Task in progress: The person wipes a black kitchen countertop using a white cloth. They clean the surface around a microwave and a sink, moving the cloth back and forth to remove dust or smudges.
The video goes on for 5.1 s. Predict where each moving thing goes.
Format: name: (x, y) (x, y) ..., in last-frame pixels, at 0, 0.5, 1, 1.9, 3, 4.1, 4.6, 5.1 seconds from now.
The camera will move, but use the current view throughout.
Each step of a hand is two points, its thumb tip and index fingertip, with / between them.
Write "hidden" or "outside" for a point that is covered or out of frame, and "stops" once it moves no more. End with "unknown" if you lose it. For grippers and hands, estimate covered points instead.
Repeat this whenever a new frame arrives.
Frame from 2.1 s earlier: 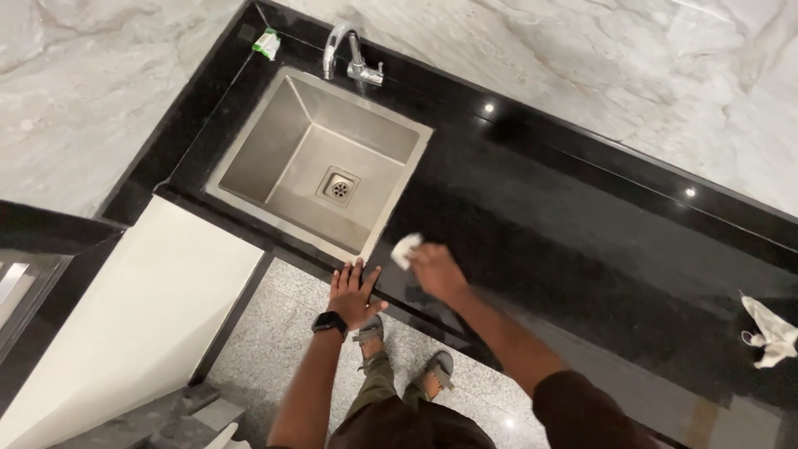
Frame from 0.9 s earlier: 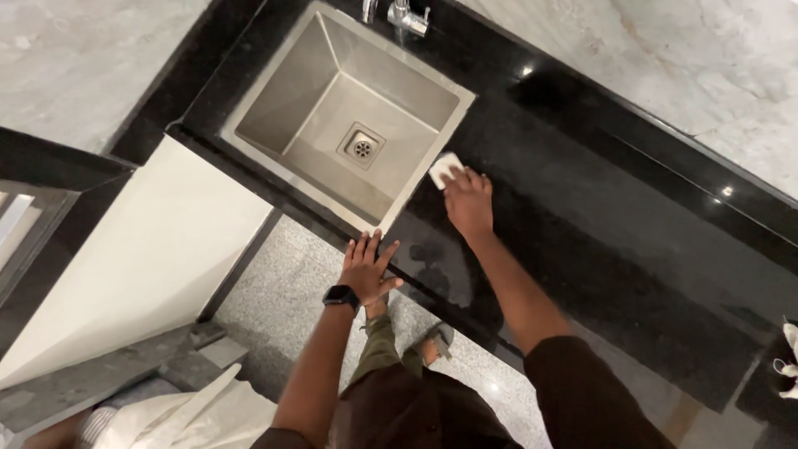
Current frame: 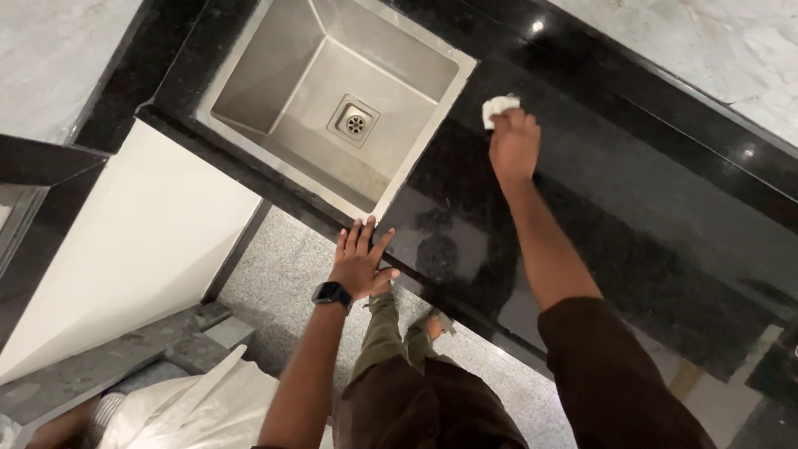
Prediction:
small folded white cloth: (501, 112) (529, 79) (505, 93) (529, 205) (528, 284) (562, 305) (520, 287) (488, 275)
left hand: (399, 272)/(390, 231) (399, 272)/(391, 230) (398, 270)/(389, 229) (397, 273)/(389, 230) (407, 264)/(400, 217) (432, 241)/(456, 199) stops
right hand: (492, 128)/(486, 120) (524, 97)/(519, 84) (509, 110)/(509, 104) (514, 220)/(512, 206) (525, 301)/(521, 291) (543, 307)/(550, 298) (528, 300)/(524, 293) (496, 285)/(498, 290)

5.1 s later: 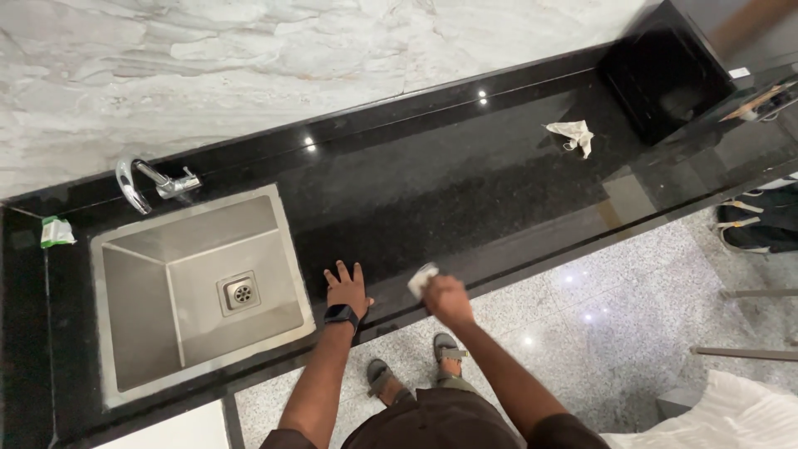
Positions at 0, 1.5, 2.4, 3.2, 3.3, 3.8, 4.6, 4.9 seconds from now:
small folded white cloth: (423, 281) (422, 251) (437, 245) (443, 233) (457, 224) (447, 216) (456, 190) (426, 216)
left hand: (370, 300)/(355, 262) (372, 301)/(355, 263) (373, 301)/(357, 262) (378, 290)/(356, 255) (376, 280)/(353, 246) (374, 265)/(352, 230) (372, 256)/(350, 218) (373, 256)/(349, 215)
right hand: (433, 280)/(438, 282) (428, 274)/(428, 261) (437, 265)/(433, 247) (447, 243)/(444, 245) (455, 238)/(451, 232) (446, 230)/(440, 220) (453, 206)/(446, 197) (437, 222)/(428, 217)

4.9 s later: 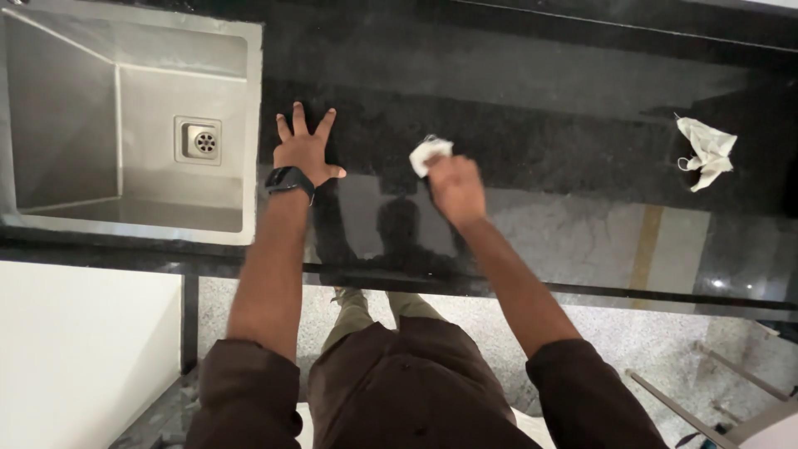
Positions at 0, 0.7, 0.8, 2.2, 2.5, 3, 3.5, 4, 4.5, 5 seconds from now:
small folded white cloth: (430, 156) (412, 120) (379, 144) (409, 58) (365, 39) (294, 45) (383, 83) (447, 107) (466, 170) (499, 225)
right hand: (440, 171)/(431, 159) (412, 140)/(409, 134) (405, 153)/(401, 144) (426, 77)/(419, 60) (371, 73)/(362, 51) (320, 67)/(300, 48) (398, 108)/(382, 92) (453, 132)/(450, 120) (457, 196)/(459, 177) (490, 238)/(490, 228)

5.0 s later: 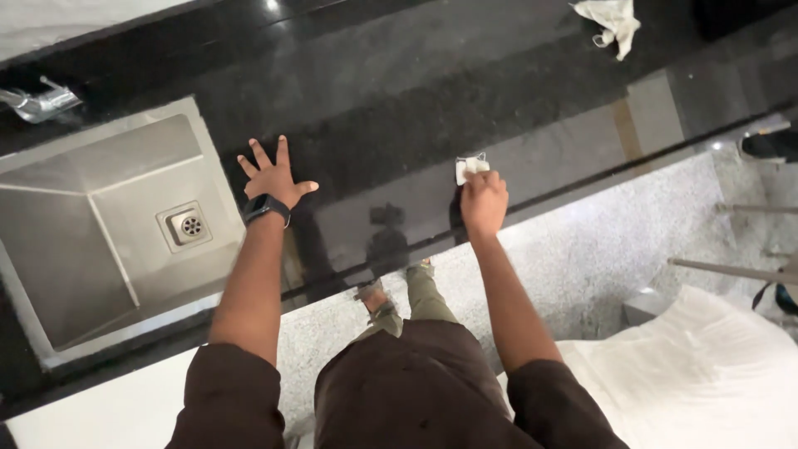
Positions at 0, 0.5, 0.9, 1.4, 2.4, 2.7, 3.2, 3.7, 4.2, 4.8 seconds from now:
small folded white cloth: (471, 170) (439, 203) (444, 217) (445, 231) (516, 213) (566, 190) (584, 185) (605, 174) (630, 168) (542, 205)
left hand: (315, 189)/(280, 136) (352, 223)/(330, 181) (351, 224)/(330, 182) (349, 225)/(328, 180) (462, 245)/(444, 211) stops
right hand: (469, 184)/(465, 175) (439, 213)/(435, 212) (447, 233)/(438, 224) (454, 240)/(448, 233) (533, 224)/(524, 218) (569, 204)/(561, 194) (588, 196)/(579, 188) (610, 181)/(606, 180) (631, 179)/(625, 169) (552, 214)/(544, 207)

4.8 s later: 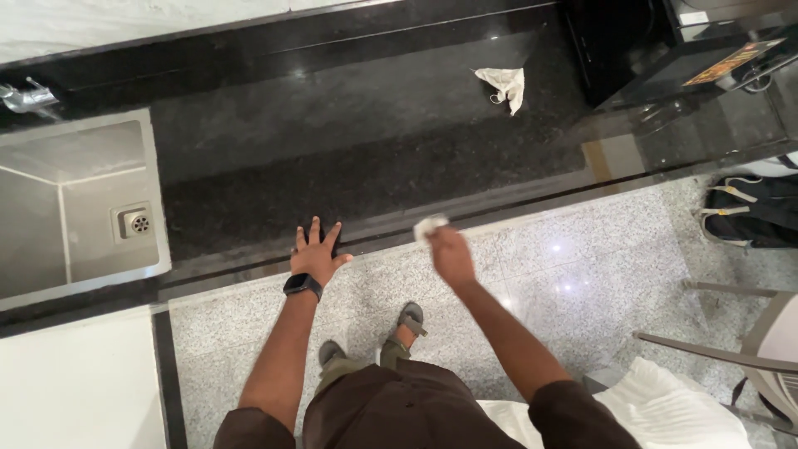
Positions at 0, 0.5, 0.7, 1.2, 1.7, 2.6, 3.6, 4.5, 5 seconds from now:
small folded white cloth: (430, 228) (383, 238) (404, 233) (362, 234) (327, 237) (282, 251) (367, 232) (492, 205) (461, 219)
left hand: (351, 260)/(337, 224) (344, 259)/(336, 228) (318, 267)/(320, 246) (207, 280)/(193, 257) (212, 278)/(198, 255) (212, 278)/(197, 254) (242, 267)/(234, 249) (314, 260)/(297, 237) (316, 259)/(299, 237)
right hand: (439, 237)/(434, 232) (391, 245)/(388, 240) (397, 242)/(394, 237) (358, 244)/(358, 235) (318, 243)/(320, 240) (293, 261)/(287, 249) (375, 247)/(365, 236) (495, 218)/(490, 216) (465, 227)/(465, 225)

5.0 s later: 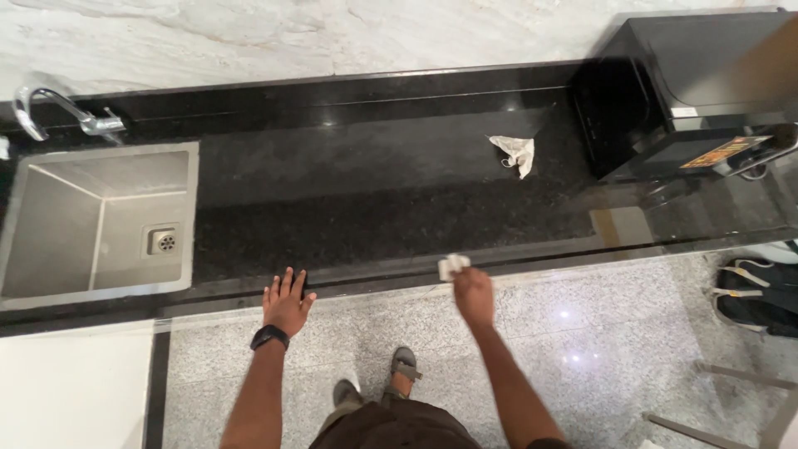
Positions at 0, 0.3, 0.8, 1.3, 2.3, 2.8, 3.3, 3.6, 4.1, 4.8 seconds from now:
small folded white cloth: (454, 267) (526, 253) (433, 255) (354, 277) (387, 266) (470, 259) (544, 254) (476, 265) (491, 265) (454, 271)
left hand: (314, 293)/(302, 271) (311, 294)/(298, 270) (314, 293)/(300, 270) (310, 307)/(293, 274) (303, 312)/(288, 275) (382, 288)/(362, 257) (425, 294)/(417, 257) (426, 295)/(415, 257) stops
right hand: (458, 275)/(458, 273) (523, 261)/(524, 254) (436, 262)/(437, 264) (362, 288)/(360, 280) (391, 279)/(392, 278) (473, 271)/(469, 268) (544, 266)/(540, 258) (487, 280)/(479, 274) (504, 276)/(494, 280) (462, 285)/(455, 275)

